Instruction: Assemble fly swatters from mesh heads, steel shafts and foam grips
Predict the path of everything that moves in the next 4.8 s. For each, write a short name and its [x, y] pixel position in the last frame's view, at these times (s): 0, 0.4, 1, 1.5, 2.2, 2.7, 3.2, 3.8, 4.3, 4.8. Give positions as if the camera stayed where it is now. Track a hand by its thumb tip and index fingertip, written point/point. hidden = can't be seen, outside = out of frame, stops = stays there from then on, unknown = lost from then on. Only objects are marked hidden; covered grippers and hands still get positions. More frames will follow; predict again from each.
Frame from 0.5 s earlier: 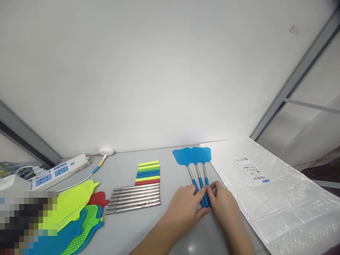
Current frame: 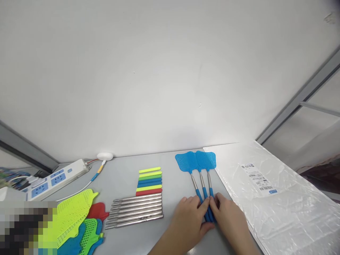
yellow foam grip: [150, 170] [150, 170] [150, 170] [150, 170] [147, 175] [149, 166] [175, 245] [168, 229] [166, 237] [150, 243]
telescopic steel shaft: [134, 222] [134, 222] [134, 222] [134, 222] [139, 233] [145, 237] [149, 246] [146, 232] [153, 242] [141, 216]
left hand: [215, 227]/[211, 200] [213, 227]/[211, 200] [214, 236]/[209, 197] outside/[142, 246] outside/[137, 241] [134, 254]/[135, 244] [131, 254]/[136, 254] [126, 245]/[132, 238] [147, 249]/[147, 239] [135, 230]/[148, 234]
right hand: [211, 197]/[216, 209] [211, 197]/[216, 209] [212, 196]/[220, 213] [193, 211]/[188, 197] [148, 172]/[146, 171] [148, 169]/[150, 166] outside/[172, 243] [168, 235]/[163, 233] [163, 244]/[162, 247] [147, 249]/[139, 238]

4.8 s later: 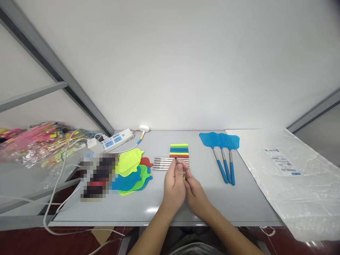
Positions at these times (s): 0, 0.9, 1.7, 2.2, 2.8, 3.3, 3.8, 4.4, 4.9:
yellow foam grip: [184, 178] hidden [187, 181] [187, 183] [197, 188] hidden hidden [186, 193] [186, 191]
telescopic steel shaft: [177, 164] [184, 172] [182, 168] [181, 169] [197, 169] [210, 161] [191, 154] [170, 181] [173, 181]
yellow mesh swatter head: [129, 159] [129, 159] [125, 163] [126, 160] [185, 184] [188, 178] [185, 172] [135, 164] [142, 160]
left hand: [180, 163]/[187, 169] [185, 173]/[190, 179] [143, 157]/[142, 153] [145, 151]/[147, 152] [185, 183]/[193, 184] [186, 181]/[178, 161] [177, 173]/[177, 164] [120, 168]/[118, 160] [148, 168]/[150, 160]
right hand: [184, 180]/[177, 175] [182, 180]/[176, 177] [181, 186]/[180, 184] [181, 188]/[181, 184] [196, 189]/[189, 182] [198, 180]/[197, 171] [185, 182]/[182, 183] [181, 195]/[176, 190] [183, 194]/[178, 191]

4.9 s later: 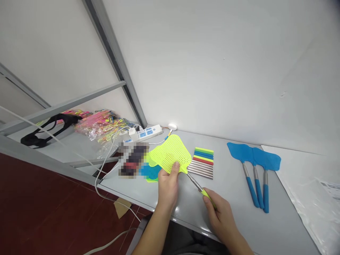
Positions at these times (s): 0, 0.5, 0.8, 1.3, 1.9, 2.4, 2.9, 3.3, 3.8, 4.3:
yellow foam grip: [207, 196] [208, 193] [209, 192] [233, 236] hidden hidden hidden [280, 230] [275, 224] [308, 233]
telescopic steel shaft: [195, 182] [200, 181] [203, 183] [208, 188] [201, 186] [186, 183] [194, 181] [182, 170] [182, 167] [182, 164]
yellow mesh swatter head: [172, 154] [181, 153] [187, 154] [192, 160] [174, 159] [150, 153] [151, 147] [127, 135] [124, 129] [114, 123]
left hand: [177, 162]/[178, 156] [187, 162]/[191, 161] [200, 172]/[204, 171] [206, 178]/[209, 180] [190, 174]/[195, 176] [168, 166]/[173, 167] [184, 171]/[192, 176] [156, 153]/[163, 156] [177, 158]/[183, 167] [157, 145]/[165, 151]
right hand: [205, 198]/[199, 193] [208, 193]/[202, 198] [207, 192]/[200, 193] [208, 188]/[209, 201] [208, 199]/[212, 210] [204, 197]/[209, 211] [209, 192]/[214, 203] [219, 193]/[223, 202] [216, 190]/[221, 197] [240, 199]/[244, 205]

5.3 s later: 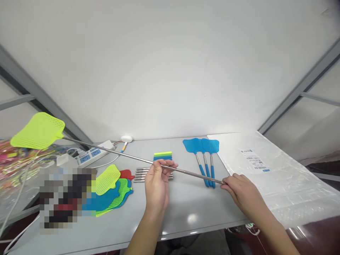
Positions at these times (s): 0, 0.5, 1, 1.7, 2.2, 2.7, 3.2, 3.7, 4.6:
yellow foam grip: [247, 185] [254, 181] [246, 185] [211, 185] [186, 185] [183, 185] [186, 193] [189, 195] [172, 192]
telescopic steel shaft: [149, 162] [163, 160] [160, 162] [155, 132] [143, 143] [152, 152] [144, 171] [161, 181] [163, 184]
yellow mesh swatter head: [39, 131] [76, 137] [70, 135] [88, 55] [72, 79] [103, 104] [80, 137] [118, 154] [141, 163]
left hand: [158, 160]/[166, 165] [170, 159]/[177, 160] [168, 161]/[174, 164] [186, 169]/[192, 172] [168, 164]/[176, 167] [167, 166]/[175, 175] [126, 156]/[136, 157] [155, 174]/[164, 169] [148, 168]/[151, 162]
right hand: [222, 184]/[224, 186] [224, 178]/[222, 174] [219, 181]/[216, 178] [187, 178]/[183, 178] [185, 185]/[186, 195] [184, 187]/[185, 197] [186, 194]/[191, 205] [188, 196]/[192, 207] [171, 187]/[173, 202]

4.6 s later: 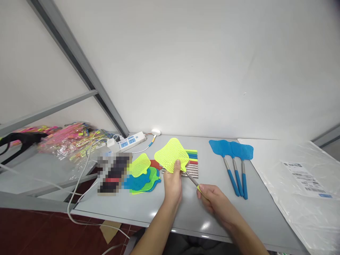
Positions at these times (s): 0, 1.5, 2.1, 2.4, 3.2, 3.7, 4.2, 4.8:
yellow foam grip: [200, 189] [235, 169] [236, 181] stops
telescopic steel shaft: [192, 179] [231, 159] [231, 161] [231, 161] [231, 162] stops
yellow mesh swatter head: [172, 155] [226, 145] [226, 145] [226, 144] [226, 146] [226, 146] [225, 149] [225, 149]
left hand: [180, 161]/[181, 156] [187, 166]/[193, 170] [187, 166]/[193, 171] [187, 166]/[193, 170] [186, 166]/[191, 170] [186, 166]/[192, 170] [188, 167]/[194, 172] [157, 170]/[157, 165]
right hand: [200, 185]/[201, 199] [235, 167]/[237, 172] [233, 167]/[236, 172] [233, 167]/[235, 171] [233, 168]/[236, 173] [233, 168]/[236, 173] [216, 178]/[217, 184] [199, 163]/[201, 168]

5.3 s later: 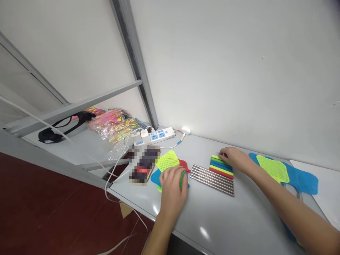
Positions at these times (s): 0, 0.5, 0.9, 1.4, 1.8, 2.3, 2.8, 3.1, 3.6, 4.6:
yellow foam grip: [219, 159] [219, 159] [219, 159] [219, 158] [220, 151] [232, 145] [227, 154] [250, 169] [250, 208] [260, 218]
telescopic steel shaft: [212, 187] [212, 187] [215, 188] [215, 197] [221, 209] [220, 206] [221, 208] [222, 208] [227, 195] [260, 196]
left hand: [185, 177]/[187, 172] [213, 195]/[214, 191] [212, 195]/[214, 192] [217, 200]/[215, 198] [225, 212]/[220, 209] [225, 212]/[222, 209] [225, 212]/[222, 209] [224, 212]/[222, 207] [225, 196]/[227, 196] [269, 218]/[261, 192]
right hand: [220, 155]/[222, 159] [219, 155]/[220, 158] [217, 152]/[218, 154] [217, 152]/[218, 154] [218, 153]/[219, 147] [234, 147]/[231, 146] [231, 156]/[229, 156] [254, 174]/[247, 171] [252, 210]/[245, 208] [256, 211]/[251, 219]

